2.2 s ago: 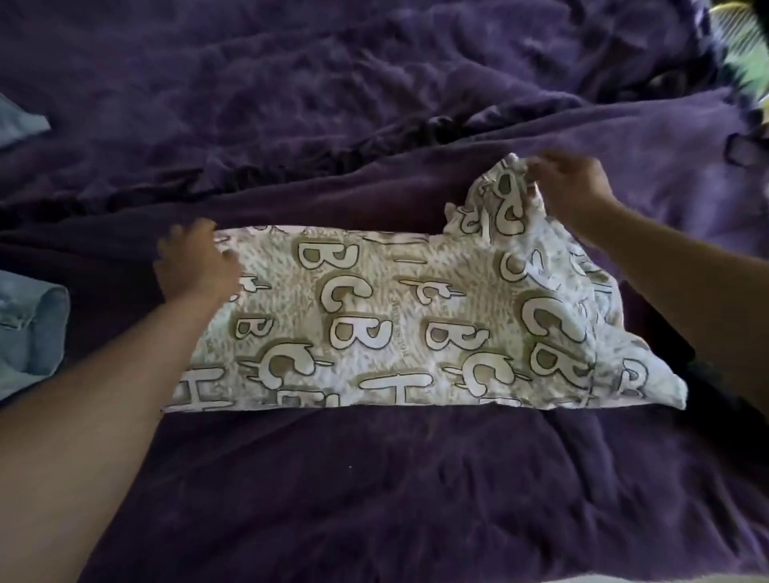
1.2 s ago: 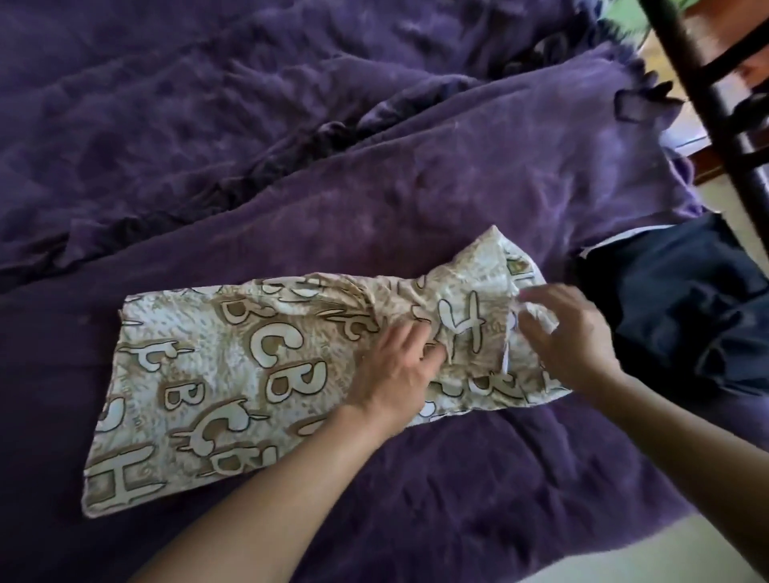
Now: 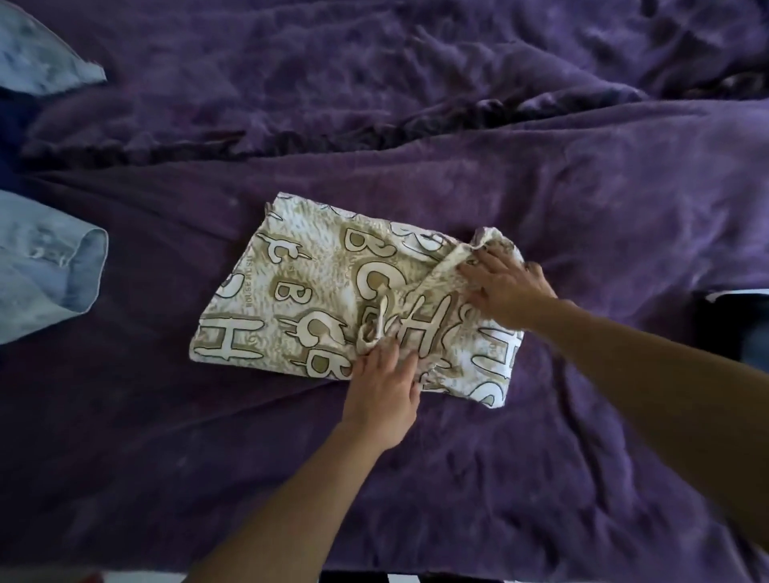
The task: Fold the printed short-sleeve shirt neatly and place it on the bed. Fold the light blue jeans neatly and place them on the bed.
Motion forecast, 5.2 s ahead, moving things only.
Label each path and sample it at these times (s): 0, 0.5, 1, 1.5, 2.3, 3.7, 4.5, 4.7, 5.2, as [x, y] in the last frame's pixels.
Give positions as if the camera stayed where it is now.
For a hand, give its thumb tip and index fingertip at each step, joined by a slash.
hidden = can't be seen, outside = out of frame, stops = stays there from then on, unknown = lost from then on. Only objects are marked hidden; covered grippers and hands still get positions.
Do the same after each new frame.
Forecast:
white and olive letter-print shirt: [367, 307] [361, 301] [172, 262] [213, 271] [229, 277] outside outside hidden hidden
left hand: [415, 379]/[412, 350] [371, 354]/[382, 328] [157, 336]/[177, 333] [268, 307]/[266, 261] [295, 246]/[299, 223] outside [349, 570]/[342, 548] outside outside
right hand: [462, 290]/[459, 264] [478, 312]/[492, 317] [225, 292]/[253, 254] [300, 261]/[316, 221] [299, 327]/[332, 288] outside [544, 478]/[533, 439] [295, 573]/[290, 518] outside

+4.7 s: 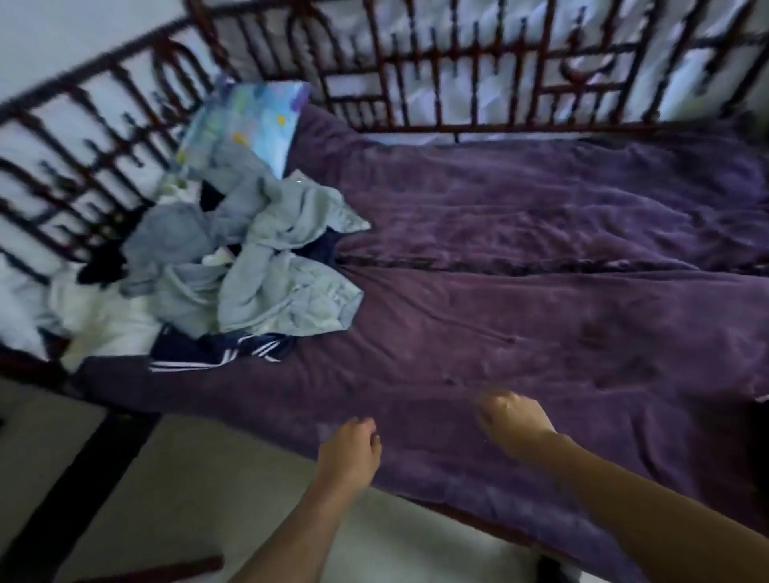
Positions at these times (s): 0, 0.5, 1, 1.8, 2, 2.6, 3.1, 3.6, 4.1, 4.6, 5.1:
light blue jeans: [274, 240] [274, 240] [274, 240] [253, 240] [246, 238] [257, 282] [241, 289] [265, 330] [232, 291] [168, 209] [254, 245]
left hand: [376, 429]/[374, 428] [244, 380]/[246, 383] [217, 318]/[218, 324] [181, 259]/[185, 260] [221, 219]/[214, 205] [187, 315]/[186, 314] [191, 268]/[191, 270] [265, 272]/[260, 260] [195, 236]/[188, 228] [123, 107]/[118, 74] [294, 66]/[289, 54]
right hand: [477, 410]/[471, 398] [345, 344]/[347, 344] [298, 297]/[301, 293] [238, 244]/[242, 235] [225, 265]/[223, 262] [278, 281]/[282, 284] [240, 287]/[247, 279] [317, 286]/[317, 299] [297, 239]/[310, 238] [233, 170]/[249, 160] [414, 213]/[411, 224]

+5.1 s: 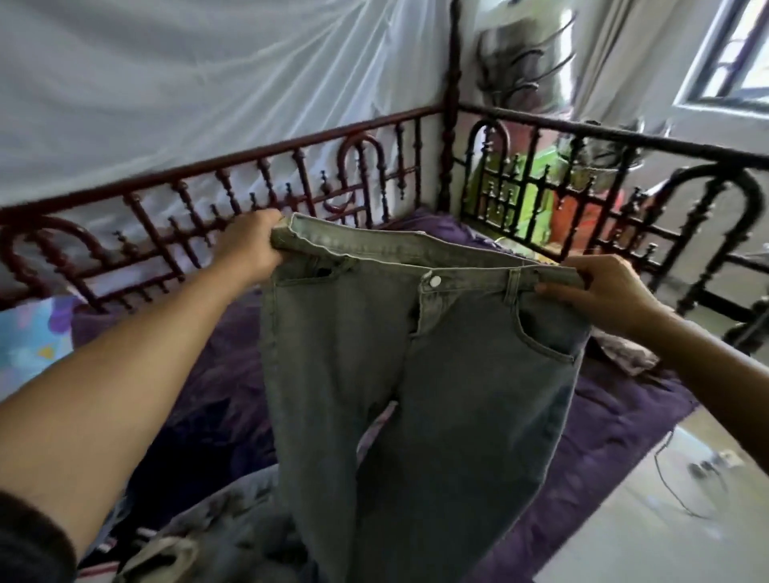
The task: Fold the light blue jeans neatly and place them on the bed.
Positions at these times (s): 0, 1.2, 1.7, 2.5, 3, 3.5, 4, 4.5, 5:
light blue jeans: [415, 403] [548, 395] [518, 436] [481, 431] [468, 418] [481, 423] [512, 416] [490, 394] [467, 393]
left hand: [294, 251]/[285, 243] [481, 341]/[484, 339] [424, 517]/[416, 494] [374, 557]/[366, 526] [305, 464]/[298, 456] [546, 463]/[542, 464] [590, 472]/[601, 477] [498, 386]/[494, 389] [440, 361]/[438, 365]
right hand: [535, 290]/[552, 294] [588, 353]/[582, 346] [486, 421]/[498, 425] [437, 426]/[418, 409] [440, 408]/[428, 394] [616, 403]/[596, 392] [656, 397]/[646, 397] [594, 322]/[592, 318] [530, 317]/[531, 314]

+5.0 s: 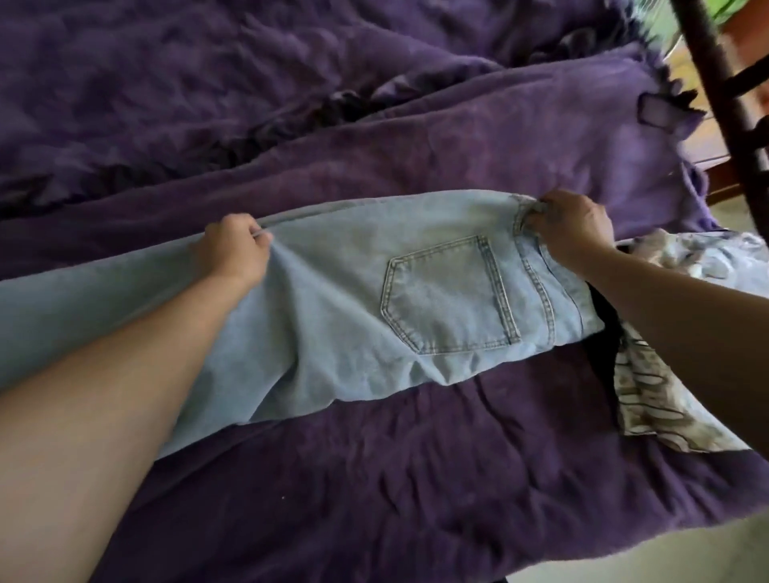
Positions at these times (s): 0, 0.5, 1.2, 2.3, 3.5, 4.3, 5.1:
light blue jeans: [312, 307] [263, 329] [201, 342] [179, 341] [326, 311] [335, 306] [255, 326]
left hand: [268, 234]/[263, 240] [206, 343]/[188, 328] outside outside [312, 363]/[292, 327] [307, 383]/[294, 350] [244, 390]/[240, 363]
right hand: [525, 217]/[536, 206] [469, 241]/[470, 200] [152, 334]/[153, 301] [54, 406]/[73, 352] [513, 257]/[557, 243] [533, 247]/[549, 251] [297, 263]/[313, 221]

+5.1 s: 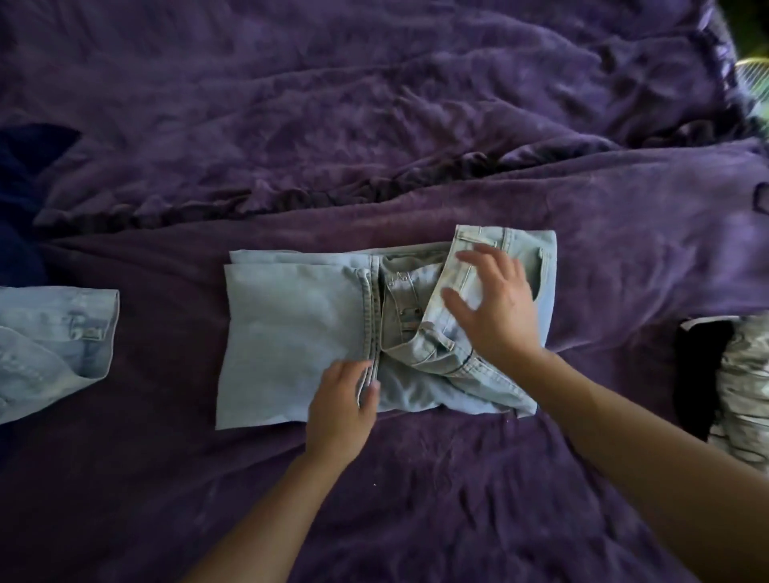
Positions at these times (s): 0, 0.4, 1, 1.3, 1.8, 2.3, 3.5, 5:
light blue jeans: [384, 331] [379, 332] [371, 334] [379, 324] [372, 324] [208, 334] [229, 327] outside
left hand: [378, 380]/[369, 358] [409, 403]/[399, 408] [399, 364]/[384, 316] [400, 359]/[397, 317] [382, 321]/[377, 302] [156, 365]/[164, 355] [269, 306]/[265, 270] outside
right hand: [446, 285]/[460, 254] [467, 279]/[486, 245] [484, 307]/[494, 274] [506, 288]/[526, 276] [480, 296]/[492, 275] [219, 366]/[236, 333] [289, 404]/[310, 359] outside

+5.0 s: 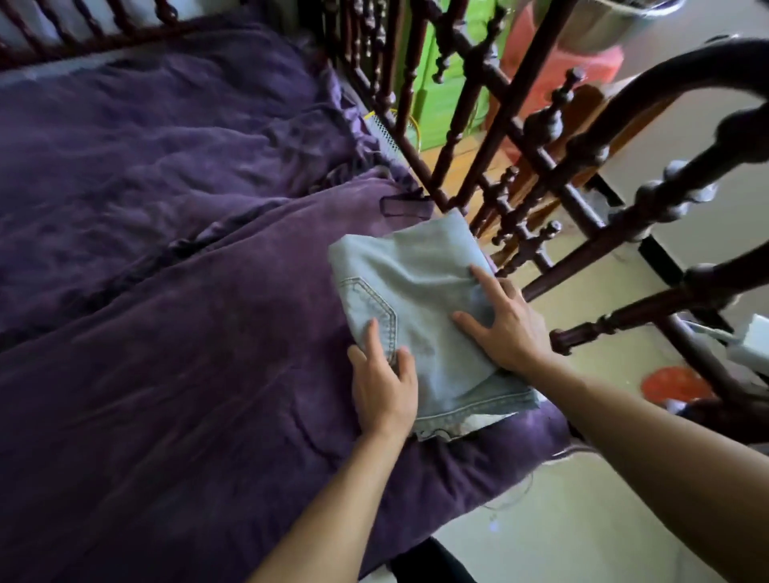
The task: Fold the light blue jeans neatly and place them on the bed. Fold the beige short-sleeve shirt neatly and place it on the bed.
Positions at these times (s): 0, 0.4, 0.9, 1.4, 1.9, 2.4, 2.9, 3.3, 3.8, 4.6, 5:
light blue jeans: [433, 322] [486, 344] [488, 356] [460, 401] hidden hidden hidden hidden hidden hidden hidden
left hand: [403, 347]/[374, 320] [472, 408]/[439, 370] [439, 418]/[421, 379] outside unknown
right hand: [455, 312]/[474, 264] [497, 376]/[503, 338] [484, 377]/[491, 344] [199, 523]/[233, 485] outside outside outside unknown

